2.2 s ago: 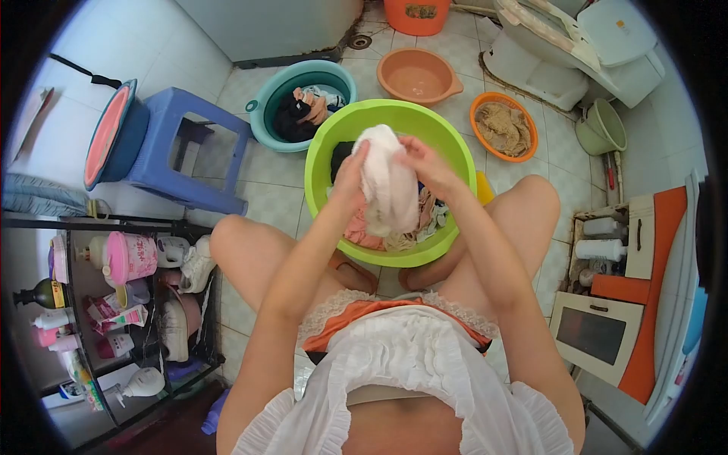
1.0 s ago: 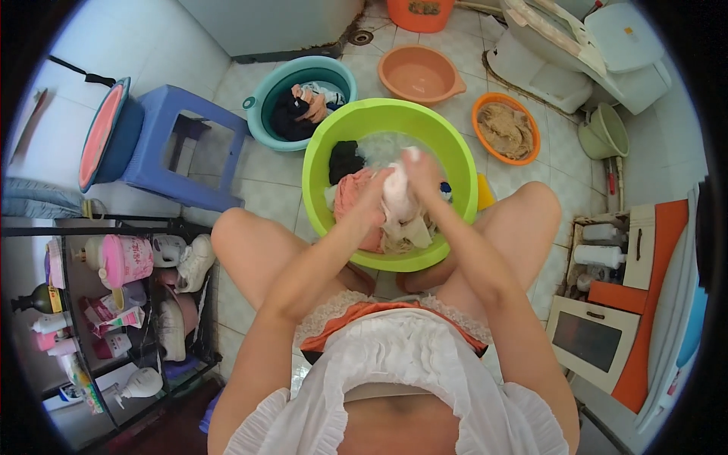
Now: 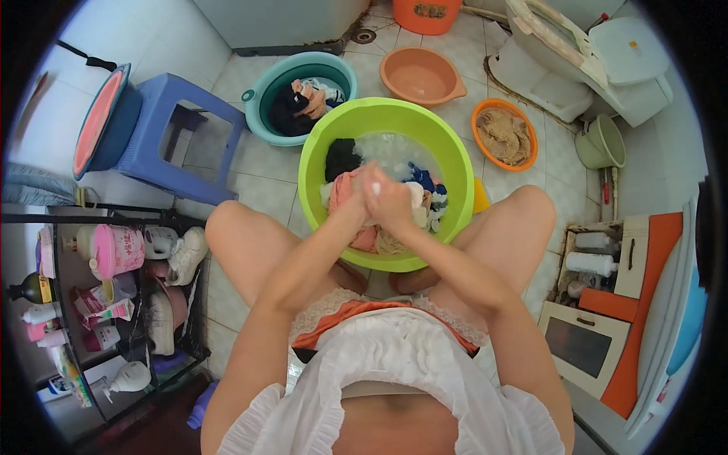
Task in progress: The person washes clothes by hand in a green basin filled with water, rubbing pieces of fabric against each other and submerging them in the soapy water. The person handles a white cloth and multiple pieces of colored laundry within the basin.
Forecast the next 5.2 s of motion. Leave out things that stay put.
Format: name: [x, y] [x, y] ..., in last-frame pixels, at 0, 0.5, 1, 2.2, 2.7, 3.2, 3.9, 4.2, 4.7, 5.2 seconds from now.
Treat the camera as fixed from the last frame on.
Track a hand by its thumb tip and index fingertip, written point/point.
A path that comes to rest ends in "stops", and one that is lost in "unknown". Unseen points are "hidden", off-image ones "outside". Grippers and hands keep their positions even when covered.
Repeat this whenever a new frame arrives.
white and pale pink cloth: [398, 196] [380, 174] [375, 189] [394, 180] [372, 189] [385, 161] [387, 176] [391, 185] [393, 200] [398, 157]
left hand: [385, 157]/[405, 167] [355, 137]/[375, 137] [369, 151]/[391, 158] [377, 177]/[370, 153] [370, 145]/[387, 150] [356, 133]/[371, 126] [381, 157]/[396, 159] [380, 149]/[393, 152] [388, 151]/[395, 160] [372, 146]/[385, 144]
right hand: [365, 180]/[371, 175] [401, 195]/[399, 185] [365, 185]/[365, 175] [405, 177]/[396, 157] [402, 204]/[391, 181] [413, 157]/[412, 142] [385, 169]/[389, 164] [399, 152]/[406, 153] [394, 158]/[395, 166] [436, 137]/[428, 121]

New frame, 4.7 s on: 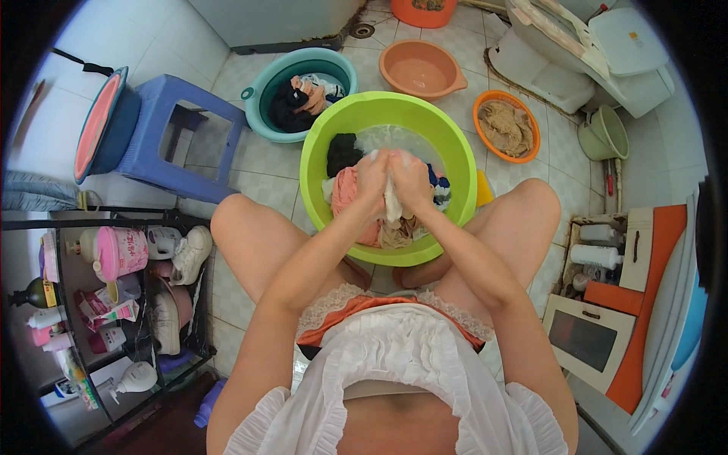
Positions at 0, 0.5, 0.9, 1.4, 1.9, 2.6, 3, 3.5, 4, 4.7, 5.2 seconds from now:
white and pale pink cloth: [391, 196] [394, 152] [396, 202] [404, 184] [396, 171] [390, 172] [395, 197] [377, 190] [398, 196] [404, 182] [383, 192]
left hand: [384, 147]/[392, 154] [367, 141]/[380, 139] [387, 153]/[402, 158] [389, 159]/[401, 164] [376, 183]/[366, 175] [378, 150]/[393, 155] [377, 157]/[398, 157] [369, 147]/[394, 150] [386, 150]/[401, 158] [387, 190]/[385, 180] [379, 152]/[389, 157]
right hand: [390, 153]/[391, 161] [431, 130]/[423, 115] [384, 154]/[390, 159] [414, 144]/[412, 144] [416, 172]/[409, 151] [376, 161]/[388, 166] [381, 168]/[390, 156] [381, 171]/[381, 156] [387, 154]/[392, 155] [412, 165]/[404, 157] [371, 184]/[377, 176]

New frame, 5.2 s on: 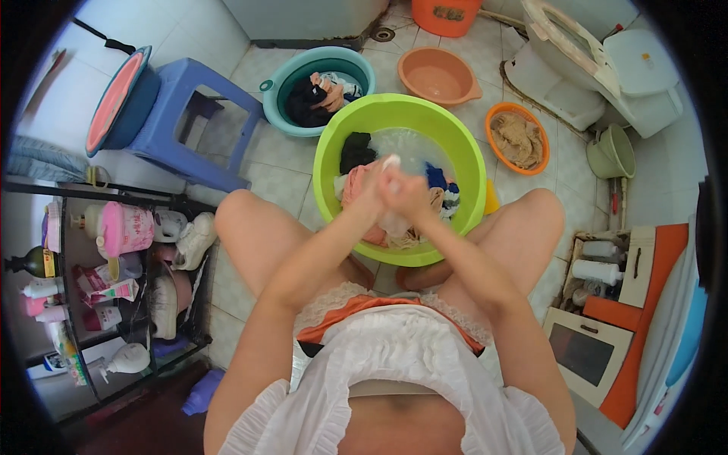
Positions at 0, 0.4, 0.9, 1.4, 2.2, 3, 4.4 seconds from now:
white and pale pink cloth: [392, 191] [400, 193] [408, 190] [424, 182] [408, 204] [418, 176] [408, 184]
left hand: [390, 153]/[400, 159] [403, 156]/[411, 162] [409, 156]/[421, 162] [390, 169]/[393, 172] [405, 159]/[418, 162] [385, 155]/[387, 166] [403, 166]/[393, 175]
right hand: [382, 182]/[388, 175] [396, 157]/[397, 166] [420, 146]/[423, 155] [439, 156]/[430, 148] [395, 157]/[400, 160] [446, 150]/[435, 142] [418, 163]/[412, 163]

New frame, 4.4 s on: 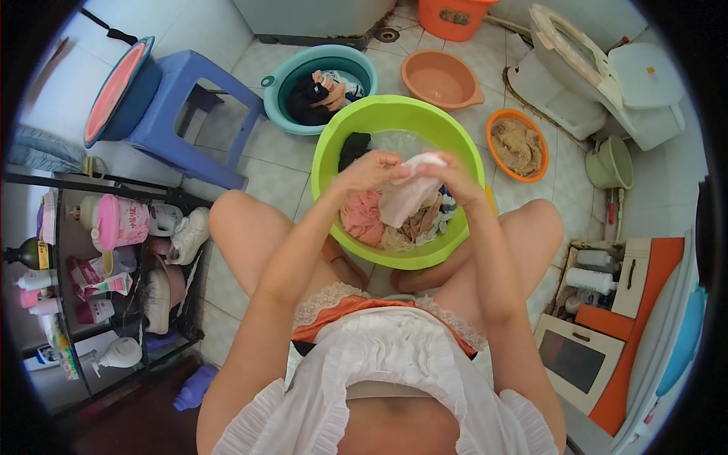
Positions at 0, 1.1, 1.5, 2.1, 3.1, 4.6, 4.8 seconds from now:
white and pale pink cloth: [409, 188] [393, 198] [416, 186] [408, 169] [417, 186] [398, 180] [406, 176]
left hand: [405, 169]/[395, 177] [402, 153]/[414, 166] [409, 180]/[406, 174] [391, 155]/[404, 155] [408, 153]/[419, 160] [380, 143]/[390, 146] [372, 148]/[379, 149]
right hand: [421, 167]/[415, 167] [394, 164]/[400, 163] [421, 145]/[415, 153] [436, 148]/[428, 133] [439, 144]/[439, 146] [406, 171]/[406, 171] [412, 163]/[415, 156]

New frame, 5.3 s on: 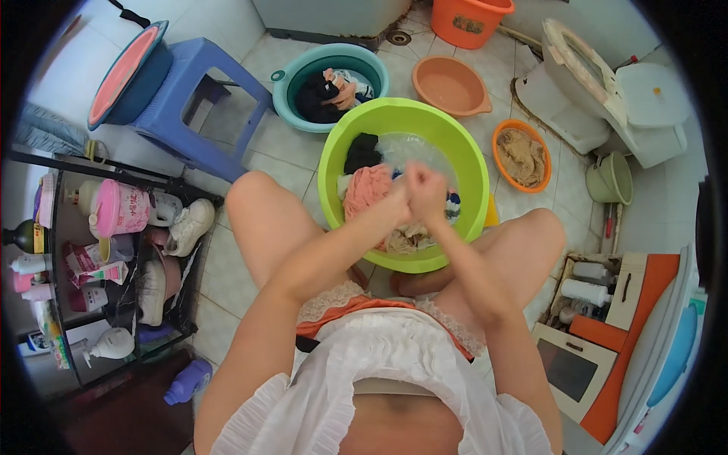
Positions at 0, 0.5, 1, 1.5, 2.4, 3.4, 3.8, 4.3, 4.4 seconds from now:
white and pale pink cloth: [411, 205] [410, 205] [399, 181] [409, 207] [408, 188] [408, 201] [416, 195] [384, 203] [400, 204]
left hand: [414, 163]/[424, 172] [410, 172]/[422, 177] [401, 168]/[410, 175] [413, 186]/[405, 174] [414, 159]/[423, 163] [406, 160]/[414, 165] [397, 193]/[401, 182] [374, 150]/[388, 156] [404, 159]/[413, 165]
right hand: [407, 167]/[411, 180] [400, 172]/[403, 181] [411, 213]/[413, 209] [473, 256]/[477, 253] [412, 203]/[410, 162] [404, 150]/[399, 154] [404, 174]/[406, 174] [383, 164]/[388, 164] [420, 151]/[418, 158]

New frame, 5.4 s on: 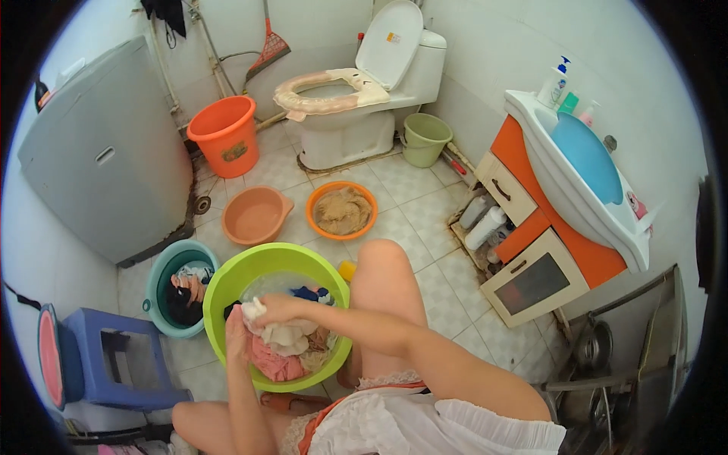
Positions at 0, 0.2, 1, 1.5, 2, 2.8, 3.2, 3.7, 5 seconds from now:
white and pale pink cloth: [279, 328] [272, 313] [283, 321] [286, 327] [269, 314] [290, 319] [273, 318] [285, 350] [281, 312]
left hand: [238, 307]/[249, 304] [267, 327]/[265, 316] [256, 298]/[266, 295] [264, 301]/[278, 297] [271, 321]/[267, 313] [262, 291]/[274, 291] [247, 291]/[259, 288] [277, 302]/[282, 303] [280, 322]/[272, 316]
right hand: [259, 331]/[254, 309] [249, 298]/[248, 285] [258, 296]/[265, 297] [261, 299]/[268, 296] [266, 307]/[258, 301] [258, 292]/[265, 290] [265, 287]/[270, 285] [252, 310]/[264, 312] [264, 274]/[259, 276]

